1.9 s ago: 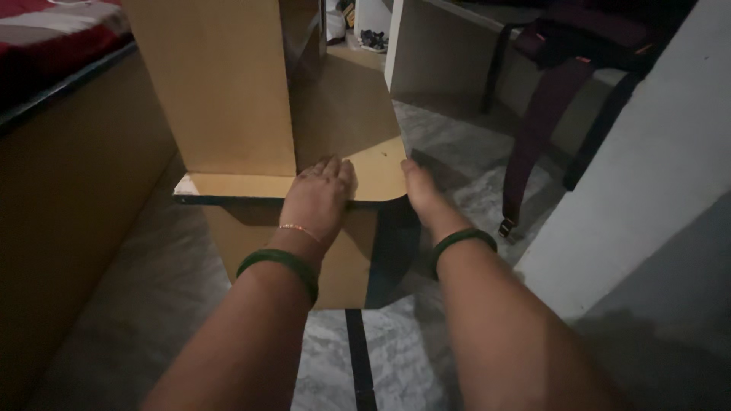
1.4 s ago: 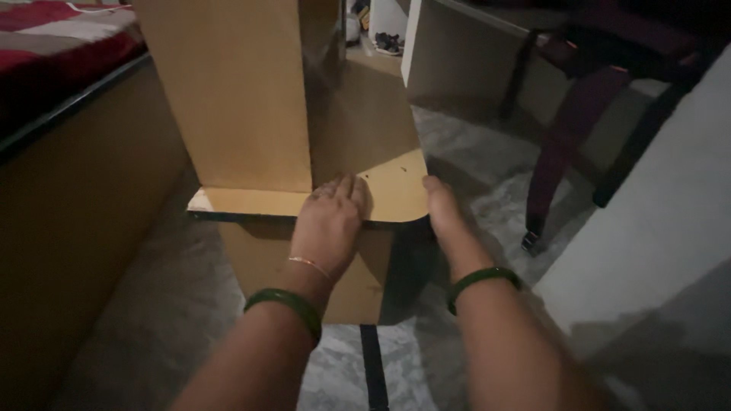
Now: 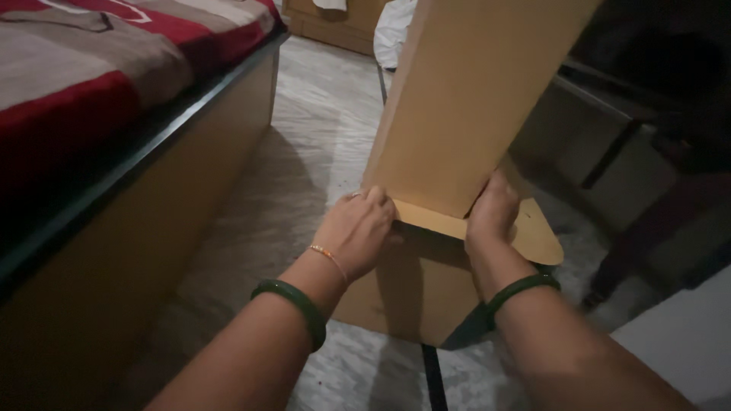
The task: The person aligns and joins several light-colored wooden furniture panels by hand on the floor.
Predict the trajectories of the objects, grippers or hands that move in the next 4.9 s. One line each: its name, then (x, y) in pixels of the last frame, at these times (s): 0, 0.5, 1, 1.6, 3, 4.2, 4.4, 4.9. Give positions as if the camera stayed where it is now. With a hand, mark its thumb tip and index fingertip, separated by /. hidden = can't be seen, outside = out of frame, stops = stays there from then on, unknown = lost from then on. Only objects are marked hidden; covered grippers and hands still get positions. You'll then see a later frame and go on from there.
left hand: (398, 240)/(390, 219) (403, 210)/(375, 205) (405, 207)/(389, 194) (412, 214)/(374, 188) (409, 216)/(363, 183) (414, 205)/(378, 184) (416, 208)/(380, 186) (414, 201)/(381, 188)
right hand: (498, 171)/(482, 181) (521, 154)/(500, 158) (508, 148)/(488, 156) (504, 145)/(484, 156) (503, 147)/(483, 171) (504, 147)/(481, 160) stops

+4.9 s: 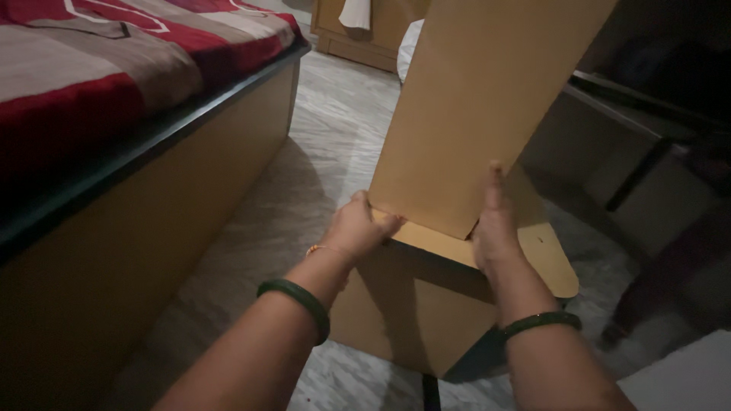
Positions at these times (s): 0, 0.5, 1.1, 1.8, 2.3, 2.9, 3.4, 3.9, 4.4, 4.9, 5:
left hand: (402, 217)/(371, 202) (393, 213)/(365, 196) (388, 219)/(360, 209) (394, 213)/(367, 211) (397, 213)/(368, 211) (395, 211)/(367, 212) (379, 210)/(360, 208) (393, 213)/(365, 214) (392, 211)/(369, 207) (385, 212)/(362, 216) (381, 213)/(363, 216)
right hand: (497, 166)/(478, 177) (486, 159)/(471, 181) (489, 161)/(469, 182) (499, 173)/(477, 183) (505, 172)/(484, 179) (500, 165)/(484, 180) (486, 168)/(480, 201) (500, 164)/(481, 182) (493, 174)/(481, 191) (479, 179)/(467, 192) (480, 179)/(468, 192)

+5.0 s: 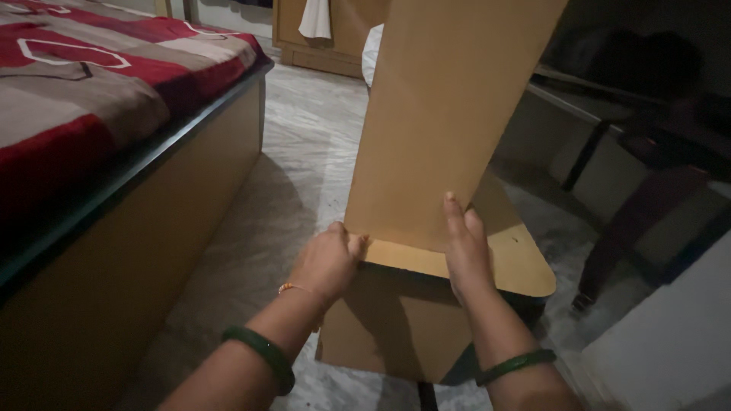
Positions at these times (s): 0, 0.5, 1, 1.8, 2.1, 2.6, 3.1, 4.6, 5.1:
light wooden cabinet with tall upright section: (419, 205) (415, 209) (415, 212) (419, 211) (414, 209) (417, 204) (418, 210) (406, 213) (408, 208)
left hand: (361, 236)/(343, 240) (378, 198)/(344, 170) (364, 185)/(345, 184) (368, 186)/(364, 185) (365, 186)/(359, 187) (357, 185)/(359, 189) (367, 191)/(353, 189) (428, 336)/(441, 267) (427, 357)/(441, 270)
right hand: (451, 194)/(442, 204) (461, 193)/(450, 215) (471, 184)/(458, 189) (479, 177)/(460, 179) (466, 179)/(459, 192) (474, 175)/(463, 191) (503, 188)/(473, 205) (510, 240)/(498, 257) (516, 241)/(496, 254)

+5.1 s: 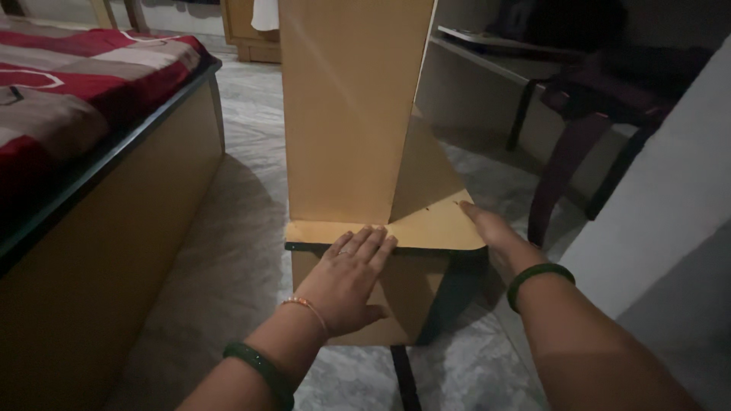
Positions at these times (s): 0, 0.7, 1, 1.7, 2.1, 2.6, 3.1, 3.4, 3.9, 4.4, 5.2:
left hand: (384, 314)/(388, 236) (388, 297)/(385, 236) (383, 272)/(379, 235) (315, 166)/(258, 140) (298, 152)/(298, 162) (295, 149)/(288, 154) (295, 152)/(295, 159) (294, 149)/(303, 171) (294, 148)/(307, 176) (293, 148)/(307, 161) (296, 150)/(298, 173)
right hand: (464, 203)/(450, 218) (465, 207)/(454, 219) (466, 209)/(462, 229) (418, 171)/(402, 176) (416, 162)/(408, 173) (394, 155)/(402, 168) (393, 153)/(397, 172) (390, 153)/(397, 163) (393, 155)/(385, 161) (396, 153)/(387, 161) (392, 158)/(392, 164)

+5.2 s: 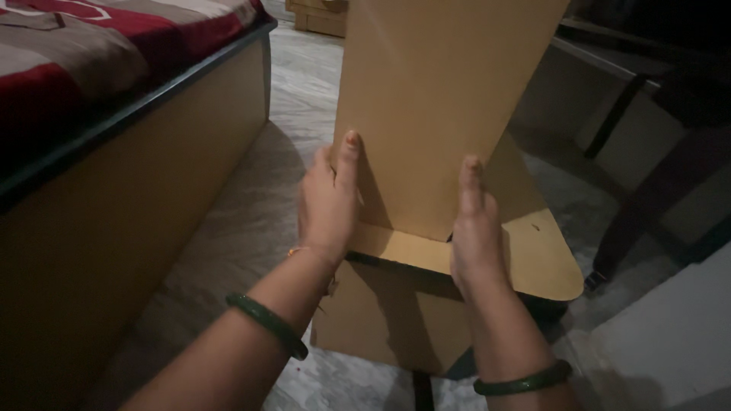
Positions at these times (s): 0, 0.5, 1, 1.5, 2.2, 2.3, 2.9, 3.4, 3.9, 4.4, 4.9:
left hand: (353, 134)/(348, 160) (353, 137)/(348, 160) (354, 140)/(351, 162) (351, 140)/(358, 160) (351, 147)/(354, 166) (352, 137)/(346, 140) (351, 142)/(337, 147) (353, 153)/(340, 152) (353, 154)/(336, 157) (350, 153)/(333, 153) (337, 148)/(335, 143)
right hand: (474, 161)/(462, 166) (476, 163)/(465, 173) (479, 161)/(458, 171) (474, 155)/(468, 171) (475, 154)/(460, 183) (479, 159)/(459, 186) (485, 166)/(464, 190) (483, 163)/(470, 187) (486, 161)/(466, 189) (485, 164)/(465, 183) (487, 164)/(465, 176)

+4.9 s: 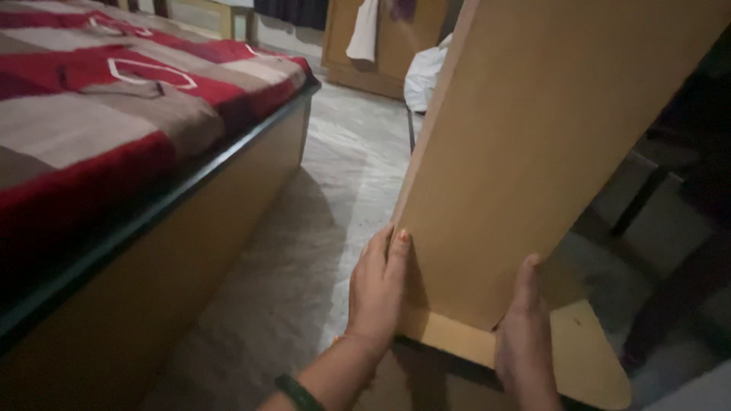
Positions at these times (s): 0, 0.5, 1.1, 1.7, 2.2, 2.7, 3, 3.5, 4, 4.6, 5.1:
light wooden cabinet with tall upright section: (471, 272) (466, 263) (465, 276) (455, 273) (458, 275) (458, 269) (451, 274) (460, 280) (457, 277) stops
left hand: (403, 234)/(393, 223) (392, 207)/(400, 229) (390, 174)/(408, 207) (407, 217)/(380, 213) (414, 246)/(372, 245) (420, 242)/(377, 238) (418, 248)/(374, 243) (442, 261)/(382, 254) (431, 265)/(374, 262) (429, 268)/(382, 266) (418, 276)/(366, 258)
right hand: (537, 260)/(508, 260) (524, 241)/(502, 255) (537, 255)/(520, 262) (499, 241)/(484, 253) (484, 259)/(456, 260) (504, 261)/(471, 259) (499, 254)/(484, 259) (505, 256)/(480, 251) (491, 250)/(466, 288) (501, 256)/(468, 282) (505, 267)/(468, 264)

